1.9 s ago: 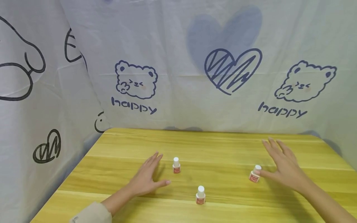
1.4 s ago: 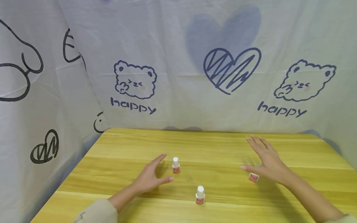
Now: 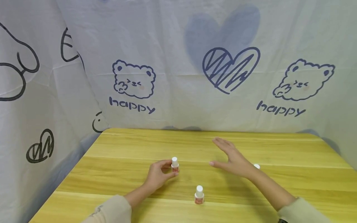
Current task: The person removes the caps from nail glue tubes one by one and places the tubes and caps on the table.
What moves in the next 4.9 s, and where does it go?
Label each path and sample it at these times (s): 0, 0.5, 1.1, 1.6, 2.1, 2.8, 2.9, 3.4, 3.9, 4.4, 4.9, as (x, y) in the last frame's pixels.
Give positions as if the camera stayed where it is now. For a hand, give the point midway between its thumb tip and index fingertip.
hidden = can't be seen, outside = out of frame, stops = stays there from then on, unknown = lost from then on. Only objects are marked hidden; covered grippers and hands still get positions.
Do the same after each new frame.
right hand: (208, 149) (201, 149) (190, 151) (183, 153) (179, 154) (176, 155) (176, 156) (173, 157) stops

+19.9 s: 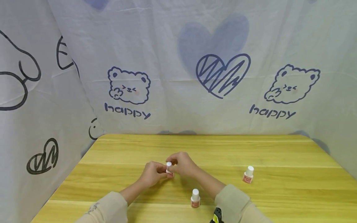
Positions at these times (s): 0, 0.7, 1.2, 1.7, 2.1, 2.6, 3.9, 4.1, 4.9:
white nail glue cap with brush: (169, 165) (169, 164) (169, 163) (170, 163) (171, 164) (171, 163) (172, 162) (173, 161) (176, 163)
right hand: (167, 162) (167, 164) (167, 163) (168, 162) (168, 162) (168, 163) (170, 161) (171, 160) (175, 162)

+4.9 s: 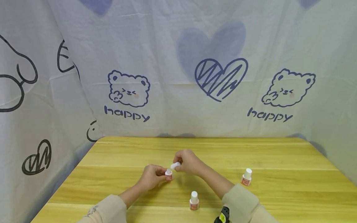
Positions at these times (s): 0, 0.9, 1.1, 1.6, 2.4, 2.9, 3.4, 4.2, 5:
white nail glue cap with brush: (175, 165) (178, 168) (179, 169) (182, 170) (182, 171) (184, 171) (184, 172) stops
left hand: (171, 172) (171, 172) (171, 173) (171, 172) (170, 172) (171, 172) (171, 172) (171, 172) (161, 163)
right hand: (174, 164) (177, 168) (177, 167) (179, 168) (180, 169) (181, 168) (182, 170) (182, 170) (192, 166)

